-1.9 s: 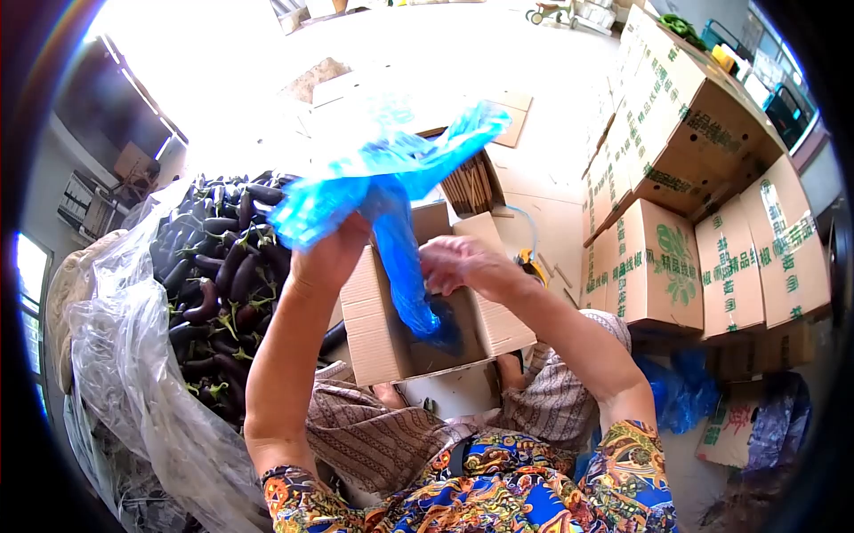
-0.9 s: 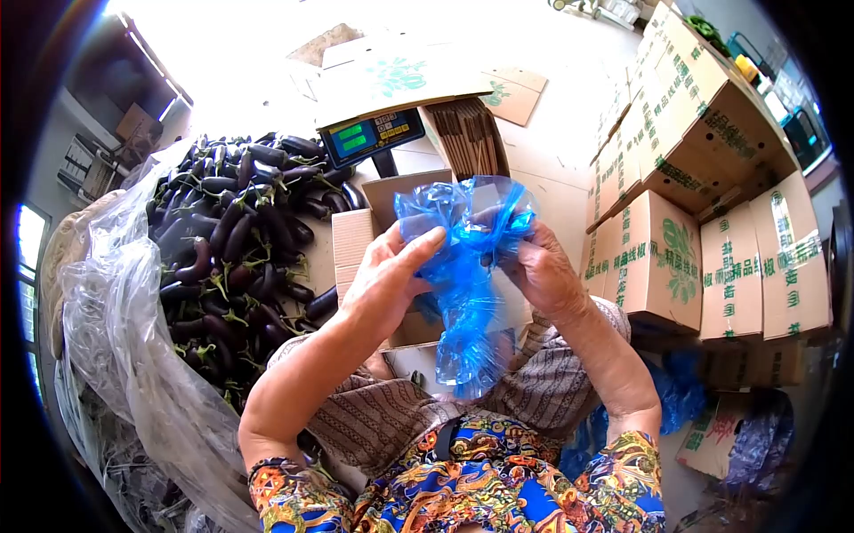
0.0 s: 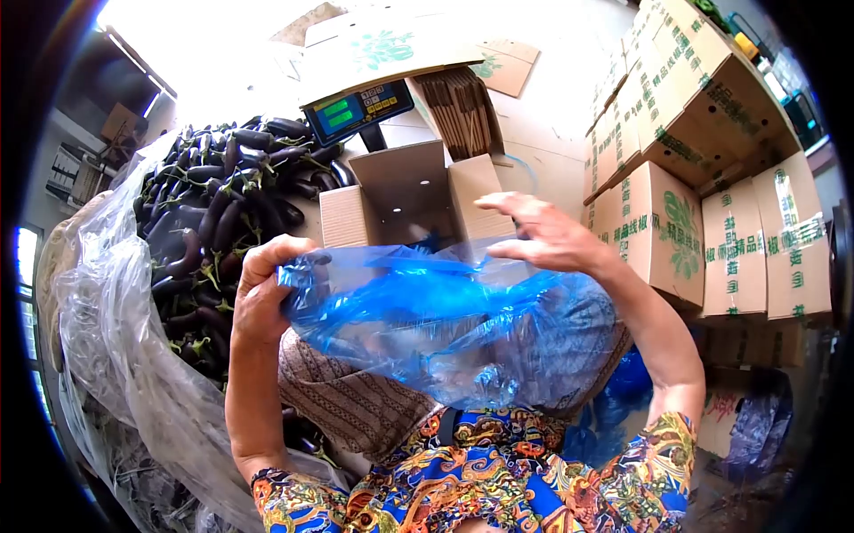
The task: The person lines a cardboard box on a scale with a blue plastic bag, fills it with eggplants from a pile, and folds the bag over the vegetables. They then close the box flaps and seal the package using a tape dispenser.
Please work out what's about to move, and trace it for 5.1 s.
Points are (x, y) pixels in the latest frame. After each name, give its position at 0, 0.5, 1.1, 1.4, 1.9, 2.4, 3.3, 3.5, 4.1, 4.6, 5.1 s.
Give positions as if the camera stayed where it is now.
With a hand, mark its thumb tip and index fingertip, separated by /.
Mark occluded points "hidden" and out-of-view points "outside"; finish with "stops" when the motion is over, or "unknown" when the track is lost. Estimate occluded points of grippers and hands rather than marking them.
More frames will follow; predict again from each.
blue plastic bag: (434, 313) (416, 284) (401, 218) (411, 224) (389, 194) (395, 220) (421, 257) (417, 251) (411, 269) (394, 260) (359, 246)
open cardboard box: (414, 220) (414, 220) (414, 220) (414, 220) (414, 220) (414, 220) (422, 262) (417, 256) (407, 271) (377, 258) (355, 249)
left hand: (294, 275)/(309, 250) (277, 247)/(286, 237) (287, 166)/(290, 162) (310, 197)/(314, 195) (364, 211)/(367, 174) (348, 306)/(349, 297) (337, 303)/(354, 301) (326, 297)/(340, 282) (350, 339)/(353, 329) (347, 319)/(359, 307) (339, 308)/(342, 307)
right hand: (491, 253)/(480, 200) (491, 174)/(492, 182) (445, 113)/(449, 115) (461, 143)/(467, 144) (419, 219)/(419, 162) (491, 260)/(468, 252) (471, 322)/(461, 303) (504, 350)/(489, 337) (461, 252)/(484, 208) (418, 250)/(417, 230) (378, 181)/(370, 159)

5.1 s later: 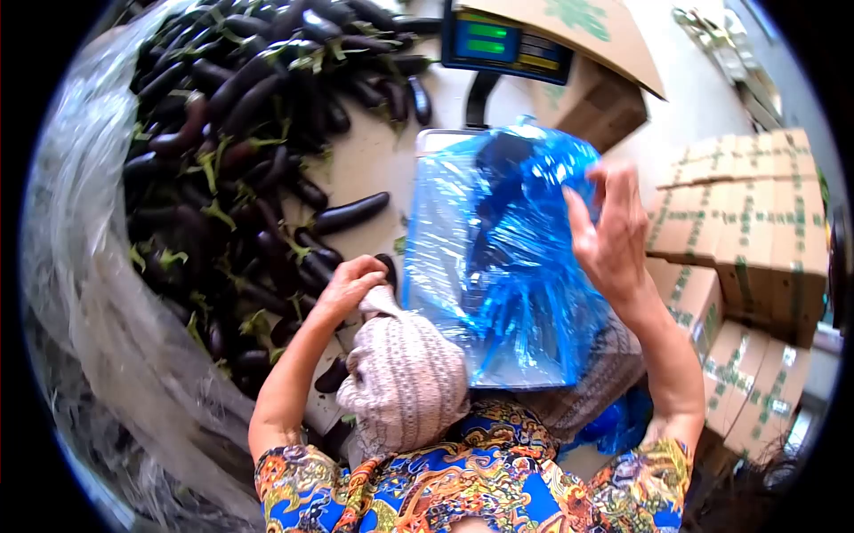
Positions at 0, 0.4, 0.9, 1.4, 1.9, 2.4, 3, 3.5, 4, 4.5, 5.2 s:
blue plastic bag: (500, 260) (515, 257) (510, 279) (496, 255) stops
open cardboard box: (496, 264) (514, 263) (514, 281) (496, 253) stops
long dark eggplant: (352, 213) (352, 213) (363, 198) (454, 123) (539, 252) hidden hidden hidden hidden hidden hidden
dark purple eggplant: hidden hidden hidden hidden hidden hidden (293, 229) (513, 226) (524, 201) hidden hidden
plump purple eggplant: hidden (305, 101) (305, 101) (305, 101) (305, 101) (305, 101) (305, 101) (305, 101) (305, 101) (325, 106) (556, 234)
left hand: (382, 275)/(384, 273) (349, 263)/(348, 246) (348, 227)/(341, 206) (456, 162)/(455, 118) (277, 218)/(286, 204) (268, 286)/(262, 280) (297, 243)/(301, 226) (418, 244)/(431, 217) (322, 172)/(320, 165) (340, 112)/(328, 111) (509, 204)/(571, 166)
right hand: (571, 196)/(583, 167) (473, 253)/(461, 233) (480, 244)/(478, 242) (529, 175)/(496, 144) (535, 235)/(526, 234) (477, 232)/(474, 223) (473, 231)/(470, 226) (503, 236)/(511, 206) (502, 231)/(505, 217) (493, 236)/(498, 234) (571, 174)/(535, 171)

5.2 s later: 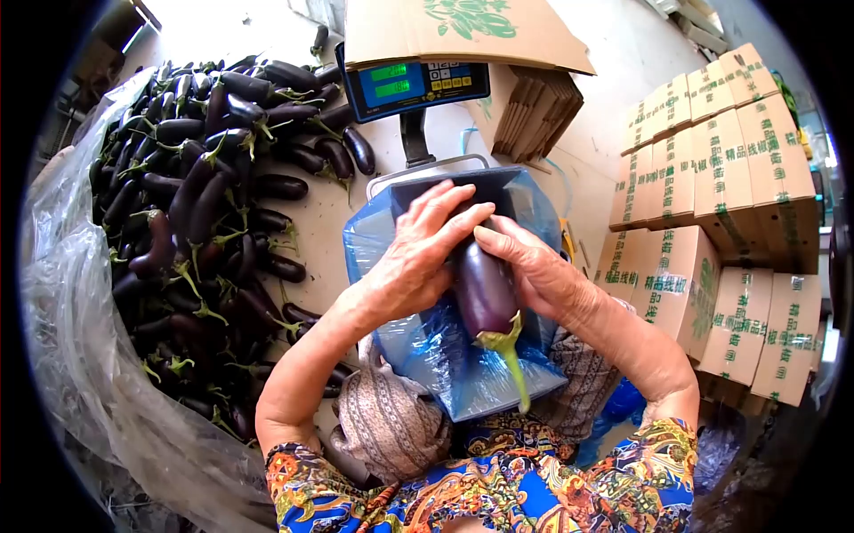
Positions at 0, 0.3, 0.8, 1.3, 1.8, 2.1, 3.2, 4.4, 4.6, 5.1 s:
plump purple eggplant: (486, 286) (503, 286) (442, 272) hidden hidden hidden hidden hidden hidden hidden
left hand: (443, 259)/(489, 207) (447, 287)/(458, 272) (436, 300)/(444, 288) (433, 319)/(435, 308) (448, 309)/(445, 303) (442, 305)/(436, 304) (435, 257)/(435, 252) (435, 249)/(430, 241) (440, 250)/(438, 236) (440, 235)/(434, 226)
right hand: (486, 222)/(460, 218) (481, 265)/(477, 247) (434, 267)/(429, 262) (436, 252)/(432, 242) (436, 257)/(431, 235) (436, 262)/(442, 252) (450, 292)/(459, 276) (444, 306)/(449, 309) (443, 316)/(445, 319) (449, 313)/(447, 309)

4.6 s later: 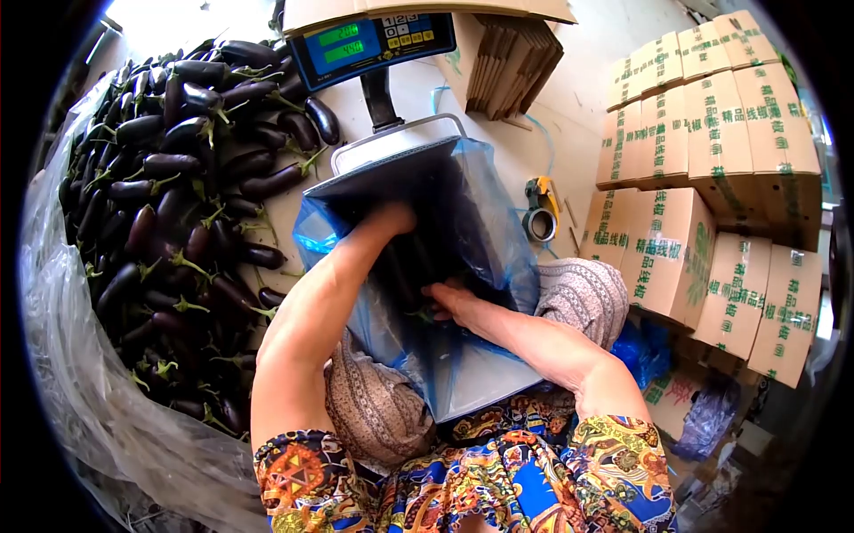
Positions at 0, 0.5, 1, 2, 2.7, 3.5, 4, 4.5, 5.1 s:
dark purple eggplant: hidden hidden hidden (307, 274) (231, 219) (464, 300) (414, 304) (427, 293) (409, 302)
dark purple eggplant: hidden hidden hidden hidden (271, 331) (296, 327) (318, 311) (306, 342) (265, 302)
left hand: (413, 219)/(411, 204) (411, 203)/(406, 193) (417, 251)/(413, 245) (308, 283)/(303, 266) (255, 253)/(240, 229) (253, 344)/(251, 335) (290, 309)/(292, 310) (280, 329)/(271, 337) (268, 312)/(239, 292)
right hand: (420, 289)/(424, 291) (425, 287)/(425, 282) (413, 284)/(424, 277) (476, 326)/(479, 322) (414, 278)/(409, 261) (449, 299)/(464, 282) (401, 317)/(423, 277) (421, 314)/(430, 271) (410, 277)/(419, 273)

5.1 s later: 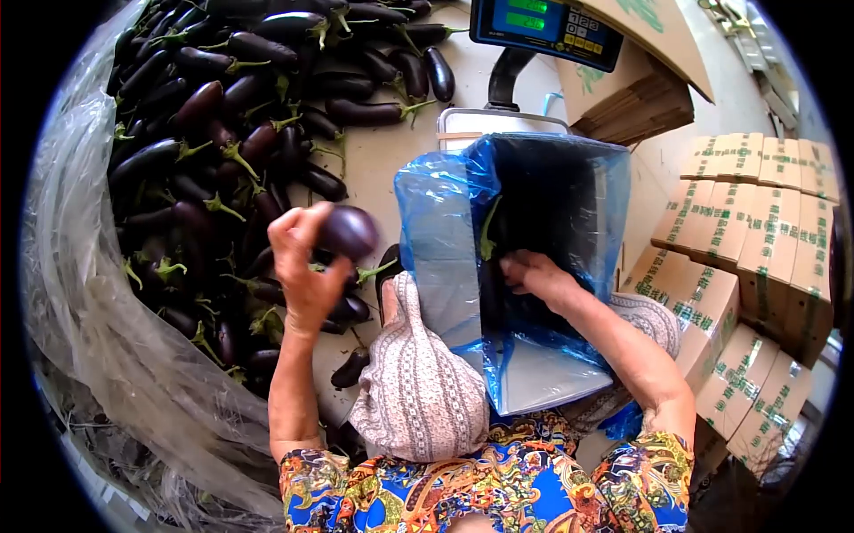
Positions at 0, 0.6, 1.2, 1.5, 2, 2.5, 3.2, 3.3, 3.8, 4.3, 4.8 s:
dark purple eggplant: (344, 233) (517, 296) (533, 283) hidden hidden hidden hidden hidden hidden hidden hidden
slender purple eggplant: (364, 113) (364, 113) (364, 113) (364, 113) (360, 108) (354, 91) (530, 302) (529, 304) (534, 291) hidden hidden
left hand: (346, 246)/(329, 209) (462, 262)/(479, 238) (372, 202)/(376, 193) (381, 195)/(385, 189) (391, 129)/(401, 101) (349, 79)/(335, 74) (532, 296)/(528, 272) (530, 293)/(522, 269) (520, 263)/(521, 256) (386, 241)/(391, 230) (380, 282)/(382, 272)
right hand: (501, 262)/(501, 261) (507, 278)/(500, 262) (526, 303)/(521, 271) (515, 229)/(508, 238) (493, 238)/(515, 239) (499, 236)/(512, 229) (529, 211)/(523, 220) (530, 225)/(523, 227) (538, 229)/(538, 214) (506, 252)/(525, 234) (499, 277)/(504, 238)

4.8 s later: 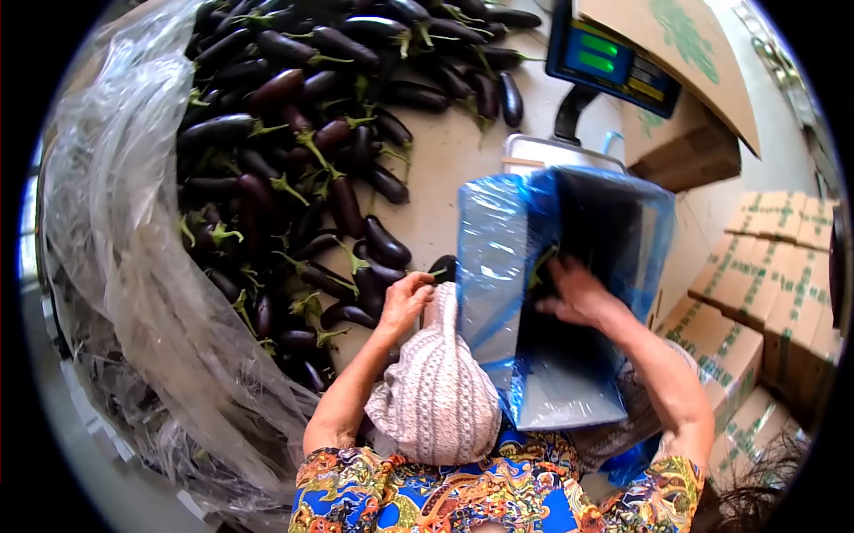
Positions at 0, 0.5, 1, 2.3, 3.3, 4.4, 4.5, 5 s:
curved purple eggplant: (486, 95) (486, 95) (486, 95) (601, 259) (583, 256) (598, 269) stops
left hand: (428, 287)/(431, 278) (409, 230)/(408, 221) (486, 135)/(481, 120) (581, 343)/(632, 297) (565, 245)/(580, 210) (592, 231)/(610, 219) (583, 230)/(596, 221) (569, 239)/(564, 237)
right hand: (541, 301)/(552, 265) (551, 277)/(553, 261) (548, 278)/(558, 252) (651, 331)/(632, 285) (583, 315)/(597, 282) (528, 318)/(550, 299) (520, 307)/(545, 286) (526, 317)/(547, 279)

